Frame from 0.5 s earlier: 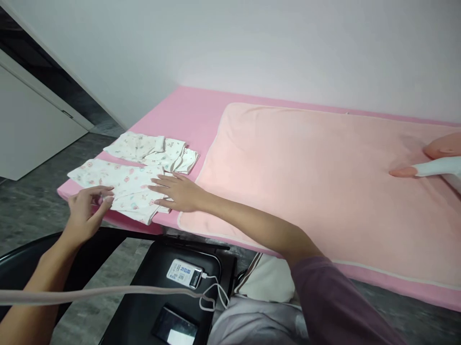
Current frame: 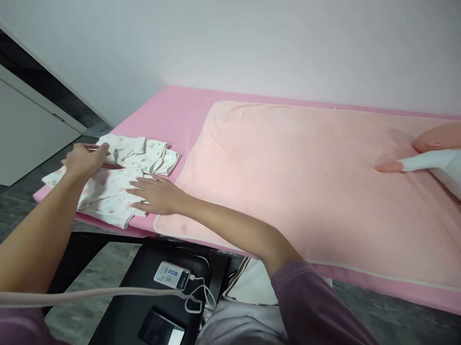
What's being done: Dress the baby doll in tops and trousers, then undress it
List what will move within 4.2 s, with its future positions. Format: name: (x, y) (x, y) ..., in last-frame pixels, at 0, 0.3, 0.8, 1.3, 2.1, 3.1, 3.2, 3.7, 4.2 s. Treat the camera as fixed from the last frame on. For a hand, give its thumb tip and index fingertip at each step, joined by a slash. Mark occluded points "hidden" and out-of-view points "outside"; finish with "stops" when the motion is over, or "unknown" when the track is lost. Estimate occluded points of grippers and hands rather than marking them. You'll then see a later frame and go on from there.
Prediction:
white baby top with green print: (127, 149) (126, 142) (124, 111) hidden (303, 180) (295, 166) (302, 165) (304, 165) (299, 162)
right hand: (129, 207)/(126, 195) (130, 205)/(126, 194) (130, 105)/(135, 98) unknown

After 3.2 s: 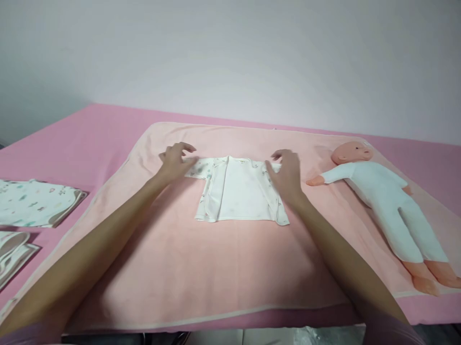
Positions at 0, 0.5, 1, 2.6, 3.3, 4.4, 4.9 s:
white baby top with green print: (241, 189) (243, 189) (236, 187) (231, 191) (241, 192) (233, 184) (233, 184)
left hand: (201, 161)/(196, 155) (228, 167)/(218, 168) (211, 161)/(204, 156) (246, 168)/(241, 166) (264, 156)/(261, 159) (279, 186)/(278, 171) (332, 183)/(323, 175)
right hand: (266, 165)/(270, 162) (218, 205)/(229, 212) (174, 199)/(178, 196) (244, 220)/(246, 208) (294, 198)/(297, 201) (370, 192)/(362, 180) unknown

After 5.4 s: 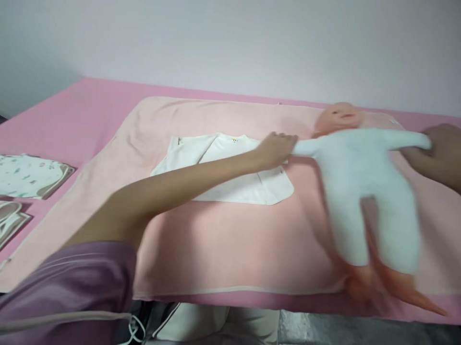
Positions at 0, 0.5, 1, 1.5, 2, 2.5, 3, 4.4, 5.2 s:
white baby top with green print: (223, 165) (223, 165) (201, 178) (206, 173) (210, 172) (197, 168) (192, 154) (197, 160) (199, 167)
baby doll: (360, 172) (228, 160) (228, 172) (236, 166) (248, 168) (235, 167) (241, 168) (234, 171) (234, 171)
left hand: (287, 152)/(291, 147) (188, 146)/(187, 138) (201, 160)/(201, 156) (203, 160)/(196, 155) (197, 146)/(192, 149) (196, 133)/(193, 138) (265, 146)/(264, 137) (270, 141)/(260, 142) unknown

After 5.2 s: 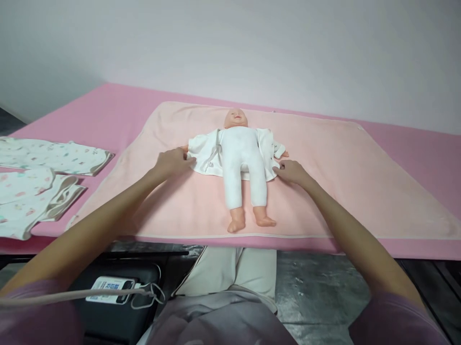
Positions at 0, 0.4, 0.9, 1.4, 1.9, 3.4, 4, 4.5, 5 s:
white baby top with green print: (212, 155) (236, 149) (237, 150) (239, 151) (238, 151) (238, 150) (244, 153) stops
right hand: (274, 165)/(282, 168) (257, 175)/(261, 172) (274, 176)/(276, 175) (273, 155)/(274, 145) (277, 153)/(274, 148) (266, 177)/(272, 184) (332, 225)/(336, 222) (358, 242)/(351, 224) (332, 230)/(333, 202)

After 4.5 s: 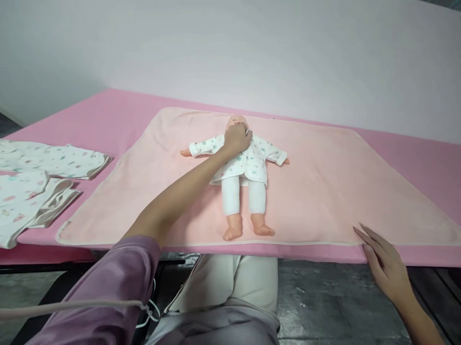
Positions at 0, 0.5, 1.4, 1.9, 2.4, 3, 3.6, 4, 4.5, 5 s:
white baby top with green print: (245, 160) (244, 160) (237, 149) (215, 155) (213, 165) (215, 160) (213, 152) (215, 153) (212, 153) (211, 157)
left hand: (250, 133)/(248, 134) (244, 130)/(242, 128) (237, 180)/(231, 171) unknown
right hand: (362, 249)/(354, 231) (336, 237)/(336, 208) (246, 175)/(251, 172) (290, 162)/(298, 171) (259, 153)/(261, 137) (260, 145)/(257, 135) (270, 172)/(269, 167) (268, 178)/(271, 181) (266, 183)/(267, 182) (258, 294)/(273, 290)

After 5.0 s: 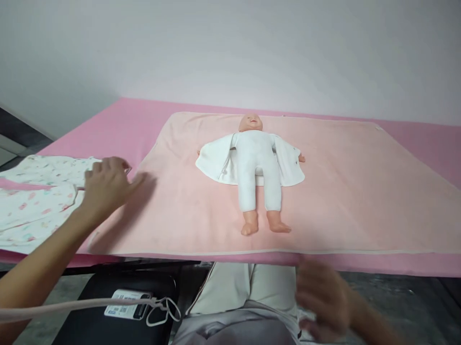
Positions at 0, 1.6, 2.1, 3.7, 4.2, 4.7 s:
white baby trousers with green print: (56, 171) outside outside (265, 183) (272, 161) (280, 155)
left hand: (149, 174)/(134, 171) outside/(224, 319) outside/(217, 337) (344, 95)/(308, 114) (312, 73)/(288, 86) (298, 91)/(291, 100)
right hand: (284, 306)/(299, 302) outside outside/(228, 339) (316, 133)/(307, 124) (297, 150)/(286, 156) (294, 132)/(281, 131)

